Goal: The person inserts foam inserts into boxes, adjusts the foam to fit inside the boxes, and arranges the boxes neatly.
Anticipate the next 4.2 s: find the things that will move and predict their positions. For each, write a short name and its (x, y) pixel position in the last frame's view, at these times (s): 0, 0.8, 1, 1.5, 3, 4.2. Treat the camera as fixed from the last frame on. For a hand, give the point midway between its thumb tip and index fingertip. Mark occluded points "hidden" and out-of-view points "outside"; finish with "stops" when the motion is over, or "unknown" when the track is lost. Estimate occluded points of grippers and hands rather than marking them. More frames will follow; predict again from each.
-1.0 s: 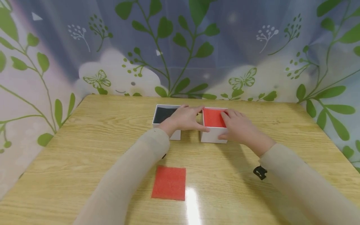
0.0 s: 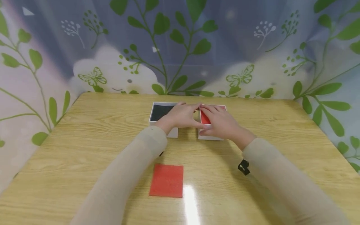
red foam square: (206, 117) (213, 113) (213, 113) (214, 113) (213, 116) (214, 115)
right hand: (199, 120) (201, 124) (202, 125) (204, 126) (222, 128) (201, 143)

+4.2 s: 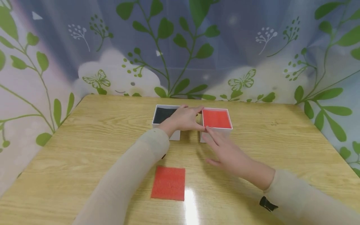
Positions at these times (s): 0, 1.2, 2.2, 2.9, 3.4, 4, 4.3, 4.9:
red foam square: (169, 183) (168, 183) (186, 180) (202, 174) (206, 173) (210, 172) (211, 173) (215, 171)
right hand: (203, 146) (164, 188) (179, 179) (194, 172) (198, 172) (201, 171) (203, 171) (207, 170)

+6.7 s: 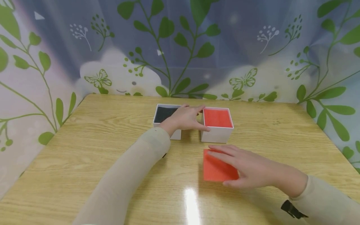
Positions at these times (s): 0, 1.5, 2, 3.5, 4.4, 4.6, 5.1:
red foam square: (220, 166) (224, 160) (226, 156) (226, 148) (226, 142) (224, 141) (221, 138)
right hand: (213, 164) (216, 159) (218, 155) (219, 147) (219, 143) (218, 141) (214, 138)

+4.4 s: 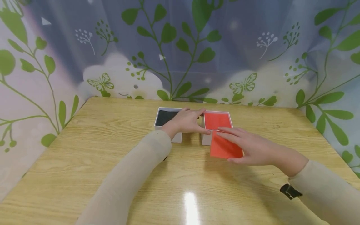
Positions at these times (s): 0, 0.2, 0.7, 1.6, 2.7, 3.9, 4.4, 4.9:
red foam square: (226, 145) (225, 143) (221, 140) (219, 129) (218, 124) stops
right hand: (220, 145) (219, 144) (214, 141) (216, 139) (216, 132) (213, 127) (211, 127) (211, 135)

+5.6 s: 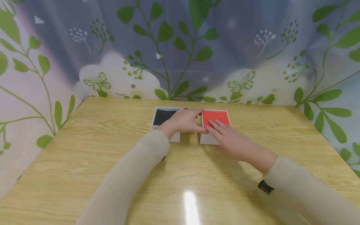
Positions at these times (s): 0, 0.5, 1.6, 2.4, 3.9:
right hand: (209, 136) (207, 136) (206, 136) (200, 123) (225, 132)

